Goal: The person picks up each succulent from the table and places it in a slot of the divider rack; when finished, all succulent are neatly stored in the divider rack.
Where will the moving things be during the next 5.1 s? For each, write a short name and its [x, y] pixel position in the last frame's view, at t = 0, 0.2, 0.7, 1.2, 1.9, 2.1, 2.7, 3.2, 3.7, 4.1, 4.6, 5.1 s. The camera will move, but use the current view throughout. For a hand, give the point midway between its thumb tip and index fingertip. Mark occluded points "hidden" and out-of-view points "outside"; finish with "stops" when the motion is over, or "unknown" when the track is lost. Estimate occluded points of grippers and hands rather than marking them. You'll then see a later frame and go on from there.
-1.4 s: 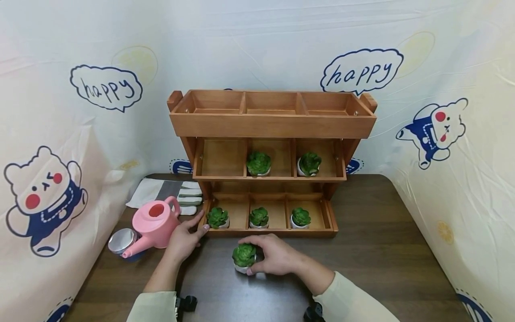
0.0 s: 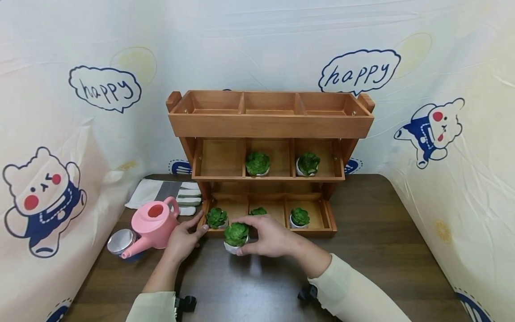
small green succulent in white pot: [236, 237] [235, 234] [234, 224] [231, 215] [226, 201] [222, 196] [214, 185] [209, 176] [210, 164] stops
right hand: [225, 238] [223, 234] [223, 224] [221, 215] [215, 200] [212, 196] [204, 185] [200, 174] [200, 162] stops

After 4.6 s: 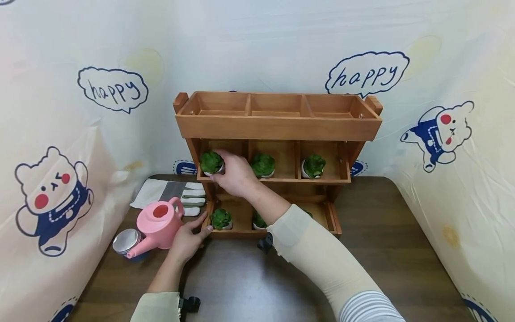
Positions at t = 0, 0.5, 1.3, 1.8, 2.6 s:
right hand: [204, 162] [206, 162] [218, 169] [227, 182] [249, 202]

